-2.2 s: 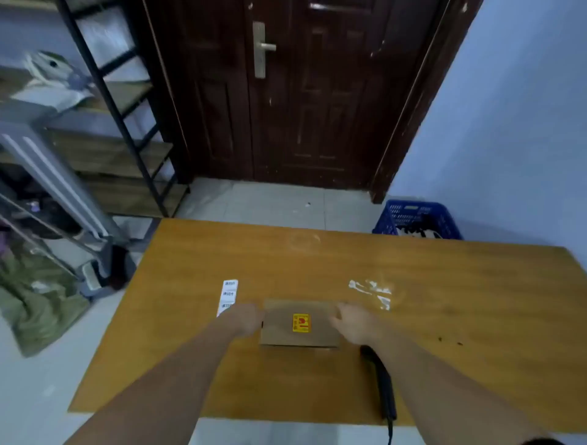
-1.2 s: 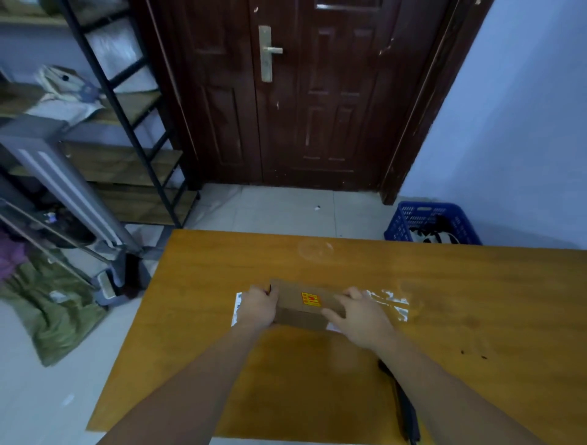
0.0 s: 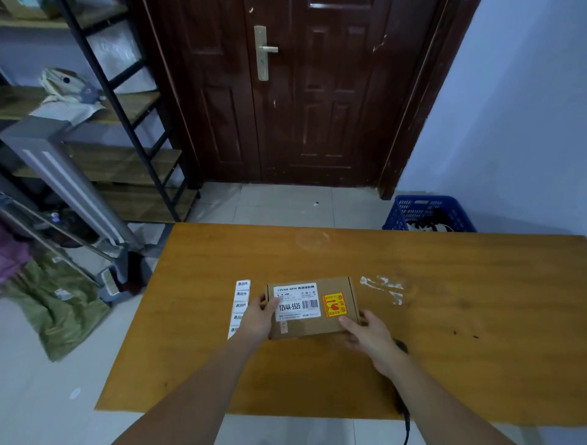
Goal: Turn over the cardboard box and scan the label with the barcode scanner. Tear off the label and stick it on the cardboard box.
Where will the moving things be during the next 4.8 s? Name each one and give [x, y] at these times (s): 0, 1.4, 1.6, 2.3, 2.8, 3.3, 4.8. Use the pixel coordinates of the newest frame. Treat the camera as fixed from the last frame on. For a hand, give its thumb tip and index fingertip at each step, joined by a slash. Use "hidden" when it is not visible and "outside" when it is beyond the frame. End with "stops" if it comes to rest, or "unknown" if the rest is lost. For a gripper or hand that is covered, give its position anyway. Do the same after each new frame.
brown cardboard box: [311, 307] [313, 346] stops
black barcode scanner: [401, 372] [398, 366] [401, 347] [332, 360] [349, 355] [398, 357] [391, 356]
left hand: [276, 295]/[269, 292] [284, 357]/[262, 345] [280, 356]/[260, 343] [281, 363]/[268, 353] [279, 365]/[267, 351] [273, 370]/[261, 350] [228, 338]/[229, 318]
right hand: [339, 321]/[352, 310] [391, 370]/[396, 380] [386, 357]/[394, 362] [324, 369]/[327, 385] [340, 360]/[343, 367] [389, 363]/[397, 366] [237, 335]/[241, 322]

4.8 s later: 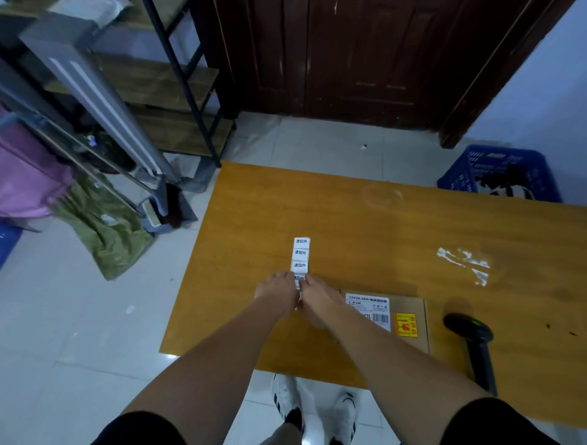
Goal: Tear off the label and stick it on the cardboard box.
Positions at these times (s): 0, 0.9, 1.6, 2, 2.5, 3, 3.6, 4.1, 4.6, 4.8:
white strip of labels: [299, 272] [304, 271] [300, 289] [303, 296] [296, 301] [303, 301] stops
small white label sticker: [299, 266] [304, 269] [300, 280] [305, 283] [308, 279] [327, 276] [391, 299] [399, 302] stops
left hand: [289, 301]/[289, 278] [297, 286]/[298, 268] [296, 291]/[299, 288] [297, 295]/[299, 291] [289, 301]/[293, 299] [323, 276]/[323, 288] [392, 295]/[382, 294] [394, 293]/[384, 298] [395, 298]/[377, 297] [394, 298]/[376, 296]
right hand: [301, 301]/[303, 286] [303, 307]/[300, 284] [311, 287]/[312, 282] [304, 289]/[308, 281] [316, 276]/[312, 279] [335, 276]/[331, 272] [407, 303]/[403, 306] [408, 303]/[411, 310] stops

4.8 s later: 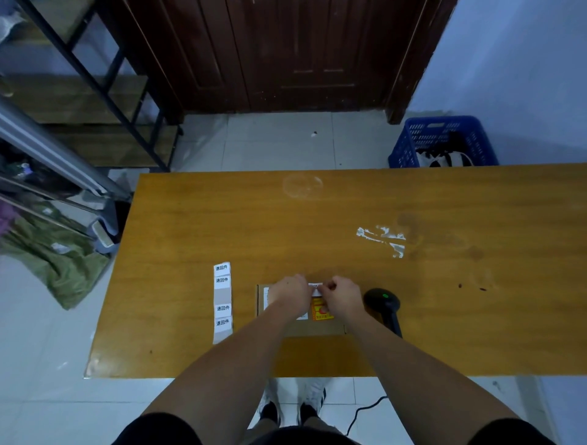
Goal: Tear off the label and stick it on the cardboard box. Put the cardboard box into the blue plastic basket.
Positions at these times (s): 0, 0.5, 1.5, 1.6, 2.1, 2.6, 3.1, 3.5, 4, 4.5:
brown cardboard box: [305, 310] [305, 310] [305, 310] [305, 310] [300, 309] [297, 245] [98, 108] hidden hidden hidden
small white label sticker: [316, 290] [316, 290] [315, 289] [314, 289] [315, 290] [316, 218] [135, 43] hidden hidden hidden
left hand: [310, 285]/[297, 285] [309, 286]/[293, 289] [299, 290]/[286, 291] [292, 289]/[281, 292] [278, 315]/[256, 312] [265, 249]/[239, 248] outside/[64, 137] unknown
right hand: [319, 285]/[324, 292] [320, 286]/[328, 288] [324, 289]/[327, 285] [324, 288]/[328, 286] [316, 313]/[341, 304] [314, 251]/[339, 243] [160, 63]/[195, 108] unknown

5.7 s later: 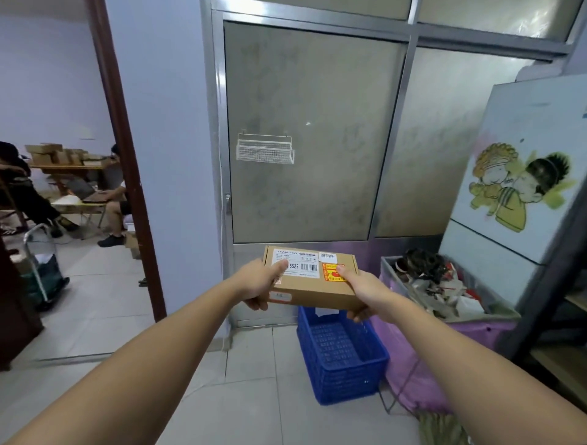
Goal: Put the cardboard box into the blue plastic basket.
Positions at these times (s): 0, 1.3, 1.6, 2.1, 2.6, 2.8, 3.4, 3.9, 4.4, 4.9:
brown cardboard box: [310, 276] [325, 212] [334, 214] [352, 227] [351, 281] [341, 307] [332, 334] [339, 307] hidden hidden
small white label sticker: [327, 257] [334, 205] [344, 211] [361, 228] [361, 287] [348, 314] [338, 341] [342, 306] hidden hidden
left hand: [288, 258]/[279, 276] [315, 202]/[311, 210] [327, 205]/[324, 214] [346, 221]/[344, 226] [346, 277]/[343, 277] [337, 302]/[335, 302] [330, 327]/[327, 328] [337, 303]/[342, 303] [380, 201]/[387, 198] [414, 166]/[429, 160]
right hand: [336, 266]/[339, 282] [337, 207]/[338, 216] [347, 211]/[349, 219] [362, 227]/[363, 233] [358, 287]/[360, 294] [341, 314]/[346, 319] [331, 341]/[335, 347] [345, 305]/[349, 310] [386, 195]/[396, 192] [417, 169]/[434, 164]

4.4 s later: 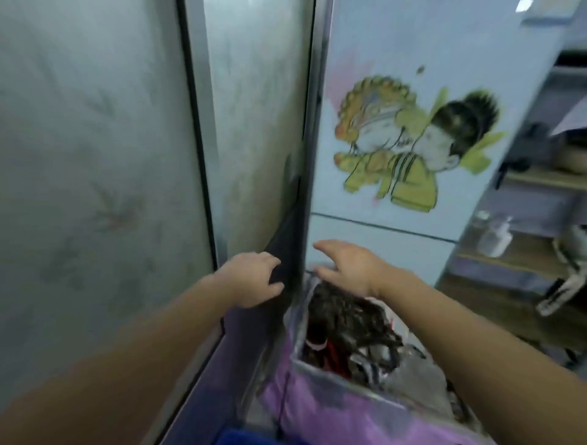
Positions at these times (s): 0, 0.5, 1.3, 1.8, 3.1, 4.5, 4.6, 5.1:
left hand: [282, 288]/[277, 263] [539, 207]/[524, 162] unknown
right hand: [310, 273]/[312, 246] outside unknown

